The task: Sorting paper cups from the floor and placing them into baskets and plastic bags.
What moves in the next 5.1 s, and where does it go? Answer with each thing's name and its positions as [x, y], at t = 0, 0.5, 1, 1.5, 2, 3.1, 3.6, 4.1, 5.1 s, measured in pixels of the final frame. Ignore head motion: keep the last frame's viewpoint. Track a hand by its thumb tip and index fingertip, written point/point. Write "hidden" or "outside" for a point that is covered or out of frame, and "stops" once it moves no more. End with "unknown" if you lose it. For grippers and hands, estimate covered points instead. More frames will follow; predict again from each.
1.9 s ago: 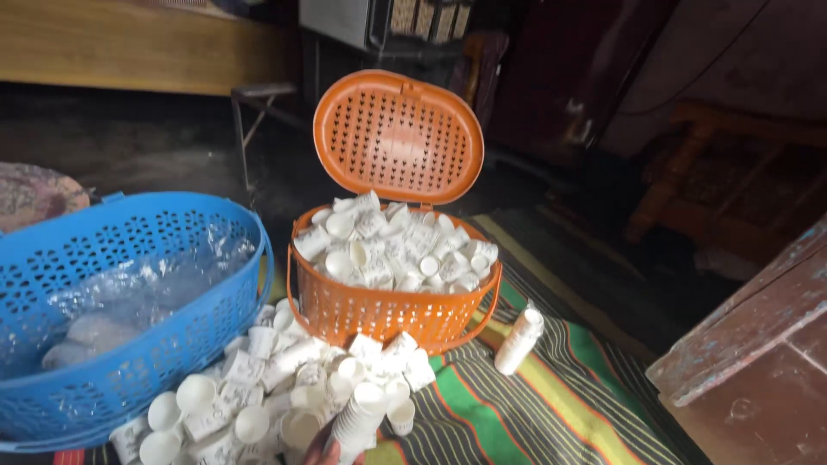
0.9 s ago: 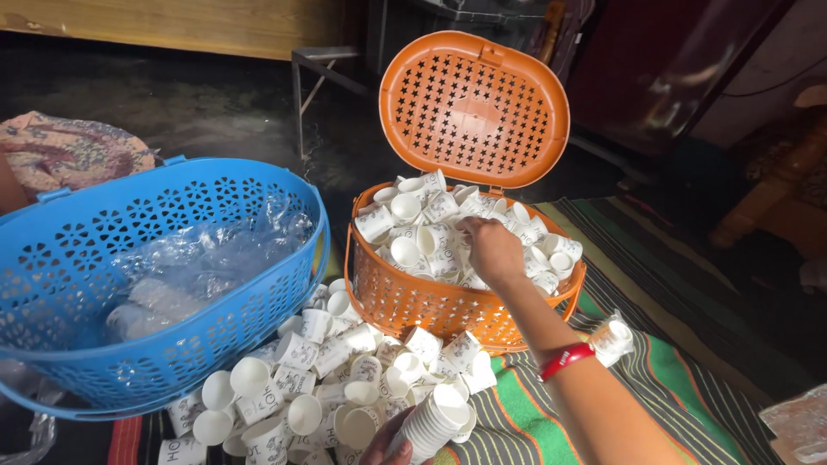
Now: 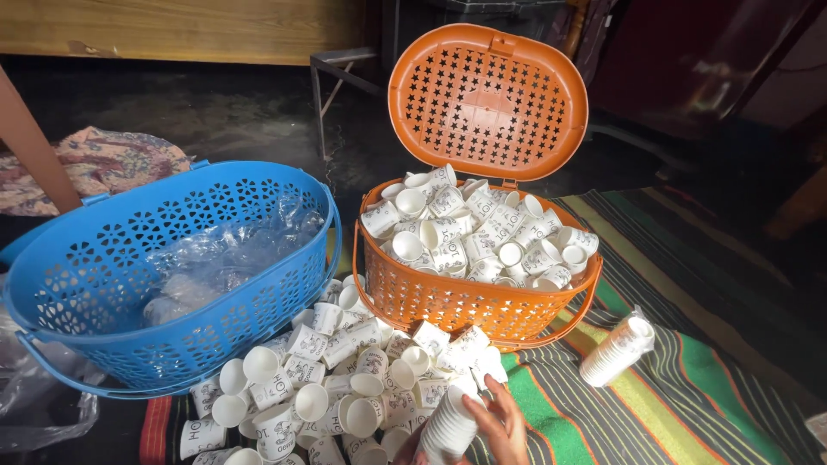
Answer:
stack of nested paper cups: [450, 424] [463, 418] [485, 414] [484, 412] [481, 407] stops
white printed paper cup: [408, 247] [408, 247] [392, 258] [388, 242] [452, 341] hidden hidden hidden hidden
white printed paper cup: hidden hidden hidden hidden hidden hidden [437, 251] [491, 360] hidden
right hand: [461, 449]/[469, 400] [460, 442]/[455, 395] [468, 441]/[471, 399] [466, 439]/[473, 399] [463, 434]/[472, 394] stops

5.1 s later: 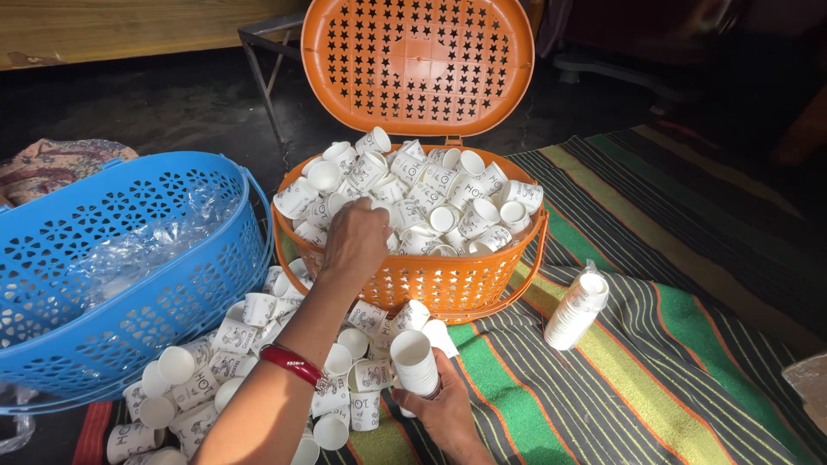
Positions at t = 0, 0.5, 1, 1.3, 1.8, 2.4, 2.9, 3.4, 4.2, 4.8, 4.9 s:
white printed paper cup: [377, 212] [383, 309] hidden hidden hidden hidden hidden hidden hidden hidden hidden
white printed paper cup: hidden hidden hidden [325, 214] [326, 201] [399, 341] hidden hidden hidden hidden hidden
white printed paper cup: hidden hidden hidden hidden hidden [314, 213] [314, 213] [312, 205] [401, 350] hidden hidden
left hand: [388, 230]/[384, 224] [396, 313]/[387, 285] [423, 373]/[418, 335] [374, 285]/[369, 269] [332, 225]/[346, 220] [381, 331]/[396, 312] [422, 378]/[396, 325] [328, 222]/[320, 213] [419, 360]/[414, 328] [360, 232]/[356, 223] [356, 227]/[351, 213]

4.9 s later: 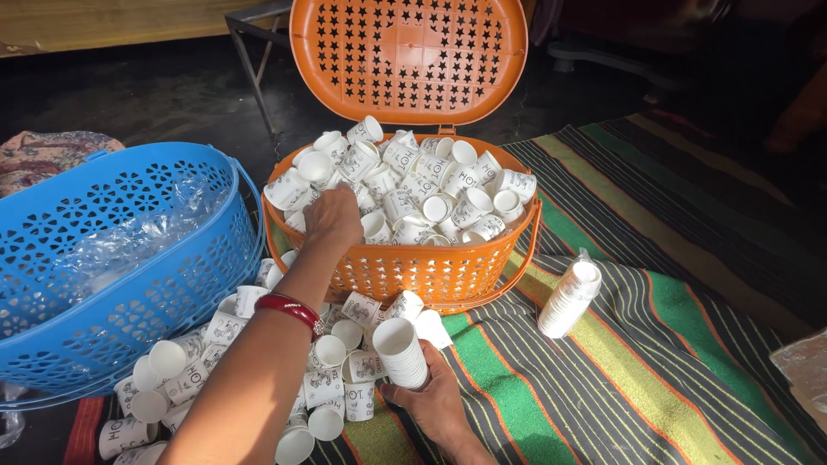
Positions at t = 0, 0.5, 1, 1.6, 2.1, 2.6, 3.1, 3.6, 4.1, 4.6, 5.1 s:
white printed paper cup: hidden [346, 183] [378, 242] [400, 320] hidden hidden hidden hidden hidden hidden hidden
white printed paper cup: hidden hidden hidden hidden hidden hidden hidden hidden [308, 202] [326, 206] [393, 321]
left hand: [351, 221]/[346, 207] [341, 210]/[346, 196] [365, 245]/[378, 221] [401, 337]/[408, 314] [394, 292]/[388, 275] [370, 225]/[348, 199] [348, 231]/[337, 195] [342, 232]/[317, 185] [338, 229]/[324, 182] [328, 226]/[315, 182] [391, 347]/[408, 316]

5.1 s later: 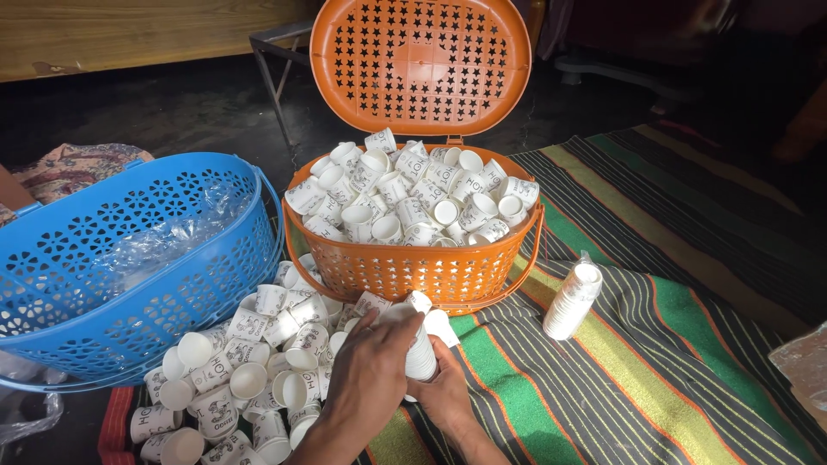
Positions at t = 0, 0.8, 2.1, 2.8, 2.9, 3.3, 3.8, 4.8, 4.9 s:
white printed paper cup: [358, 221] [351, 221] [398, 310] hidden hidden hidden hidden hidden hidden
white printed paper cup: hidden hidden hidden hidden hidden hidden [347, 166] [416, 322] [416, 323]
left hand: [400, 344]/[416, 314] [374, 231]/[356, 208] [407, 330]/[414, 295] [422, 349]/[420, 311] [434, 363]/[418, 316] [398, 275]/[377, 243] [379, 194]/[366, 177] [431, 341]/[420, 308] [432, 345]/[421, 307]

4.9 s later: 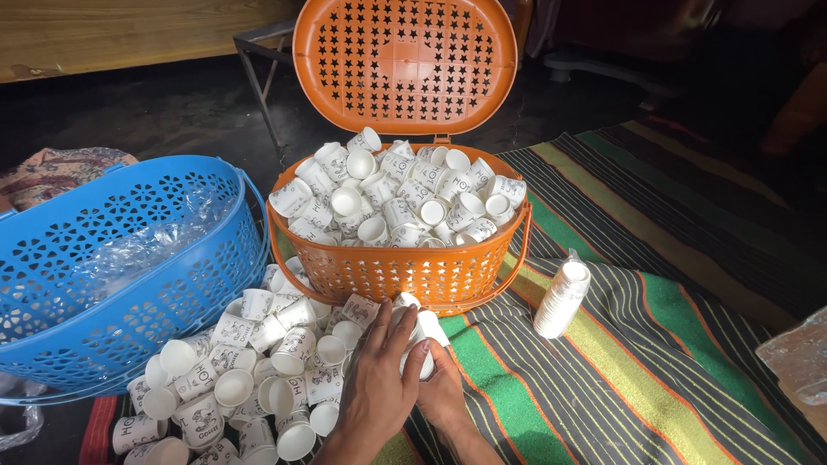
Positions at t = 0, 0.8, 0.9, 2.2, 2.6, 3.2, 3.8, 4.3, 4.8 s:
stack of nested paper cups: [419, 355] [409, 337] [411, 336] [404, 344] [396, 360] [366, 393] [363, 420] [366, 413] [370, 406]
white printed paper cup: hidden hidden [396, 208] [372, 290] [381, 326] hidden hidden hidden hidden
clear plastic sleeve bag: hidden hidden hidden hidden hidden [194, 212] [194, 212] [204, 204] [136, 199]
left hand: [422, 345]/[411, 307] [424, 208]/[384, 195] [420, 215]/[380, 201] [378, 288]/[348, 260] [397, 344]/[381, 307] [347, 415]/[347, 406] [309, 402]/[292, 399] [203, 230]/[197, 214] [103, 186]/[109, 193]
right hand: [394, 367]/[401, 344] [389, 383]/[405, 338] [390, 380]/[405, 336] [387, 387]/[403, 340] [378, 388]/[390, 344] [408, 403]/[422, 358] [369, 437]/[377, 391] unknown

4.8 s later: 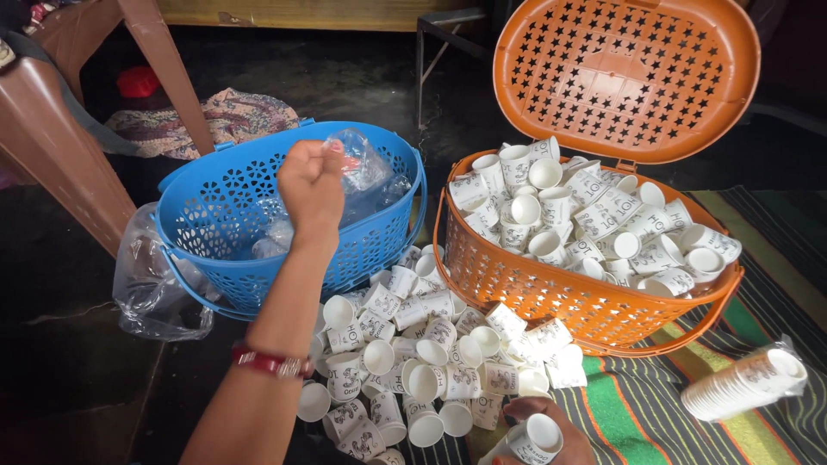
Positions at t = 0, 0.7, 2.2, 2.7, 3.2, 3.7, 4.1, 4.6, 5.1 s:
stack of nested paper cups: [527, 442] outside stops
clear plastic sleeve bag: [358, 165] [486, 375] [538, 358] [495, 388] [550, 390] [535, 289] [752, 438] outside [640, 319]
left hand: [339, 147]/[339, 154] [453, 333]/[460, 330] [418, 343]/[426, 341] [408, 351]/[407, 348] [407, 354]/[425, 358] [399, 350]/[420, 337] [469, 383]/[497, 380] [483, 393]/[507, 390] [469, 396]/[480, 406]
right hand: [497, 459]/[515, 405] outside/[518, 407] [721, 411]/[716, 390] [776, 426]/[731, 379] [657, 447]/[670, 401] [758, 406]/[732, 412] [598, 427]/[567, 392] [604, 448]/[581, 397] [543, 424]/[532, 406]

